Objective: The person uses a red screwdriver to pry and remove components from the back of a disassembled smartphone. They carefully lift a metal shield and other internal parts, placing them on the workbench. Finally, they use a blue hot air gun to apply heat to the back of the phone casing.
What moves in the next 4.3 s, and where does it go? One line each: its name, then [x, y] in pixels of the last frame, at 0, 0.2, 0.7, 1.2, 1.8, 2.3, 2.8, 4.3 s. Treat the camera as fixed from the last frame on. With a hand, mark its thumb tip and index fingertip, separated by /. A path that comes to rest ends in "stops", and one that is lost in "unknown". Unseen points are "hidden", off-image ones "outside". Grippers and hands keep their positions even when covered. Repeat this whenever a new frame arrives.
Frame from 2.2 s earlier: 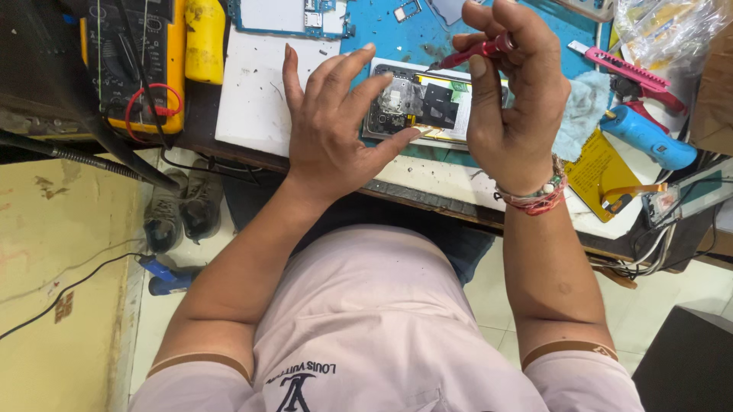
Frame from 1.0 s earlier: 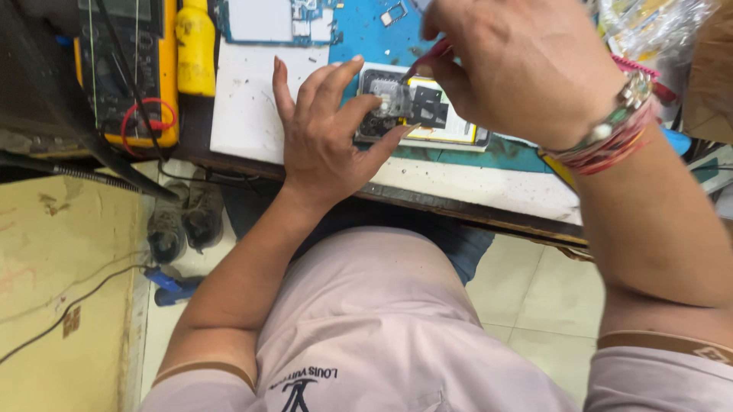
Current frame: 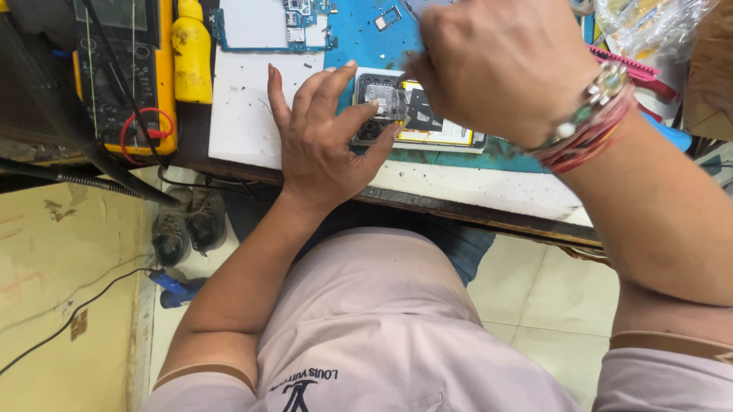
red precision screwdriver: [405, 76] [403, 76] [462, 12] [410, 29] [436, 77] [421, 92] [407, 55] hidden
left hand: [397, 131]/[374, 113] [397, 130]/[374, 115] [398, 127]/[378, 111] [389, 121]/[374, 108] [382, 119]/[375, 115] [384, 120]/[375, 115] [399, 126]/[373, 108] [391, 119]/[371, 112]
right hand: [410, 67]/[454, 56] [405, 63]/[451, 51] [431, 14]/[445, 25] [423, 23]/[448, 0] [438, 69]/[475, 30] [421, 97]/[440, 51] [412, 55]/[414, 27] [375, 50]/[411, 34]

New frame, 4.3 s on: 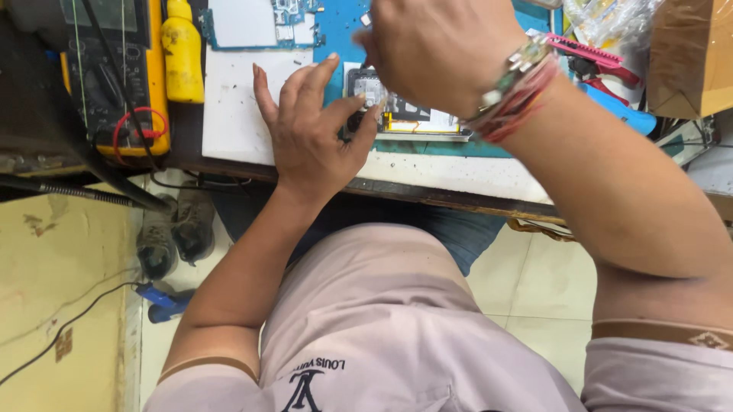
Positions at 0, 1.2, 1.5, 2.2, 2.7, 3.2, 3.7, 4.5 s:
red precision screwdriver: hidden [439, 89] [437, 95] [415, 100] [408, 99] hidden hidden hidden
left hand: [380, 110]/[360, 105] [387, 122]/[379, 114] [383, 124]/[376, 119] [376, 118]/[371, 114] [407, 142]/[357, 44] [389, 135]/[356, 43] [399, 139]/[354, 47] [377, 143]/[351, 52]
right hand: [366, 43]/[399, 29] [448, 77]/[473, 52] [435, 92]/[468, 68] [411, 108]/[431, 76] [411, 104]/[421, 62] [389, 126]/[376, 107] [372, 129]/[397, 123] [385, 121]/[400, 112]

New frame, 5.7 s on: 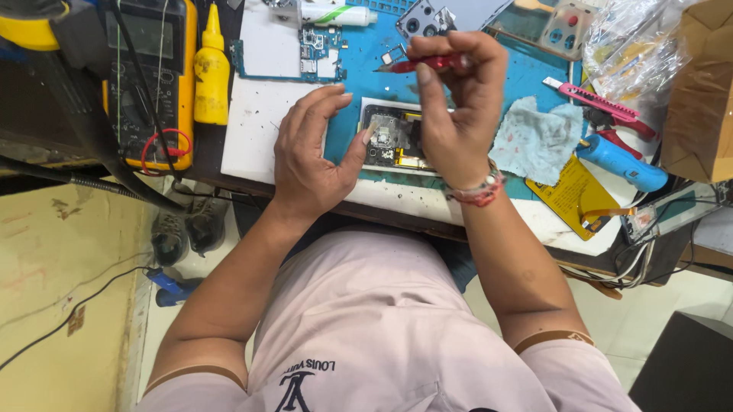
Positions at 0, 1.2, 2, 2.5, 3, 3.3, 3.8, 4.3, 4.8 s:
red precision screwdriver: [426, 64] [411, 120] hidden hidden [385, 142] [386, 146] [569, 78] [502, 79] [466, 126]
left hand: [363, 133]/[346, 98] [399, 181]/[357, 81] [397, 170]/[361, 78] [391, 173]/[360, 79] [394, 174]/[365, 78] [393, 173]/[363, 79] [400, 180]/[366, 87] [401, 179]/[367, 87] [405, 153]/[402, 139]
right hand: [422, 72]/[448, 48] [416, 124]/[417, 89] [383, 152]/[374, 135] [390, 162]/[400, 148] [387, 143]/[426, 149] [396, 155]/[414, 149] [562, 75]/[596, 55] [501, 79]/[536, 57] [478, 123]/[506, 95]

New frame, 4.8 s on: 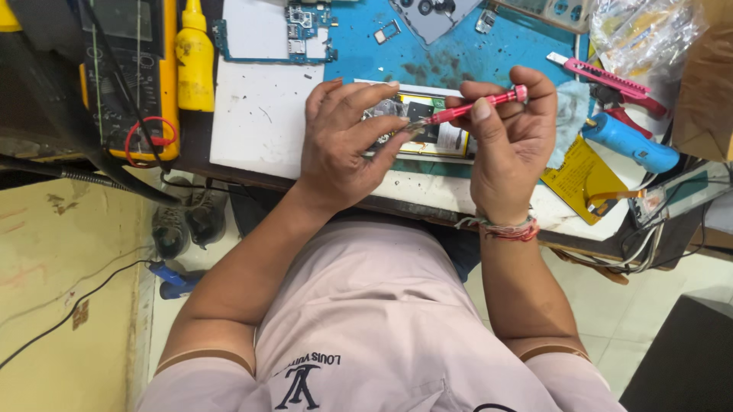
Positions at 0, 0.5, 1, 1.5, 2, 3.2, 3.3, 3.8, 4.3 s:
red precision screwdriver: [470, 109] [458, 126] [479, 117] [536, 103] [521, 106] [468, 38] [416, 23] [460, 56] [459, 92]
left hand: [405, 139]/[402, 125] [400, 134]/[397, 126] [420, 157]/[408, 121] [426, 165]/[418, 145] [425, 164]/[419, 144] [425, 164]/[419, 148] [425, 165]/[420, 147] [400, 127]/[377, 107] [399, 128]/[394, 118]
right hand: [483, 105]/[513, 74] [454, 133]/[487, 106] [490, 119]/[522, 82] [536, 105]/[572, 75] [510, 91]/[530, 87] [451, 47]/[467, 54] [410, 20]/[421, 16] [471, 45]/[495, 16] [465, 86]/[495, 51]

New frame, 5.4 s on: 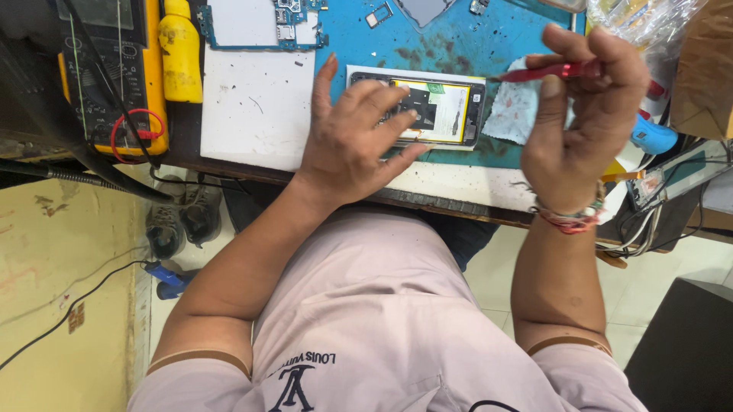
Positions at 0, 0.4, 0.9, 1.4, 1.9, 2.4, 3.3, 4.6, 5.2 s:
red precision screwdriver: [545, 72] [535, 92] [525, 98] [506, 101] [574, 18] [562, 27] [473, 45] [455, 90] [447, 99]
left hand: [423, 148]/[410, 117] [423, 147]/[410, 126] [422, 146]/[413, 124] [422, 148]/[413, 126] [421, 148]/[412, 127] [424, 150]/[416, 124] [360, 68]/[367, 36] [387, 110]/[386, 105] [388, 112]/[391, 105]
right hand: [545, 75]/[593, 40] [537, 94]/[570, 62] [517, 100]/[552, 93] [505, 99]/[542, 103] [558, 17]/[567, 16] [571, 21]/outside [470, 46]/[503, 10] [459, 92]/[496, 49] [434, 102]/[470, 60]

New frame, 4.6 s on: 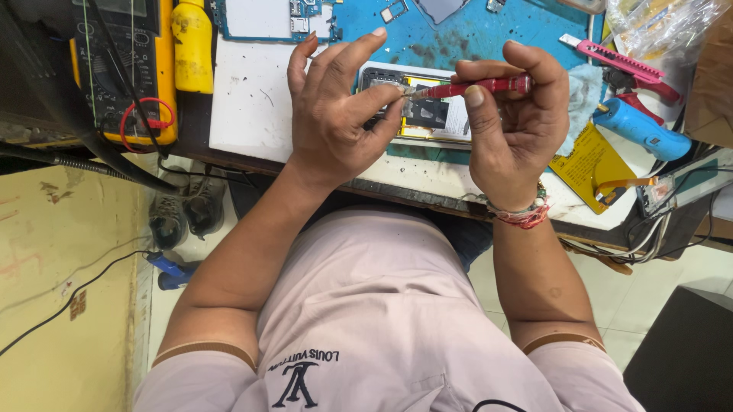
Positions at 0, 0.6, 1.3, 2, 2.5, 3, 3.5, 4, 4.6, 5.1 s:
red precision screwdriver: [470, 88] [461, 97] [458, 100] [564, 94] [546, 82] [537, 87] [533, 91] [530, 34] [496, 56] [475, 84]
left hand: [397, 106]/[396, 100] [398, 107]/[402, 100] [397, 106]/[399, 100] [425, 151]/[412, 118] [424, 149]/[413, 119] [421, 148]/[411, 118] [422, 148]/[412, 118] [422, 147]/[414, 116] [419, 122]/[409, 100] [409, 104]/[402, 101]
right hand: [474, 90]/[514, 48] [447, 99]/[489, 58] [445, 100]/[487, 62] [570, 96]/[617, 78] [541, 80]/[580, 64] [534, 89]/[566, 82] [540, 90]/[577, 94] [506, 37]/[526, 26] [508, 49]/[543, 24] [483, 86]/[519, 48]

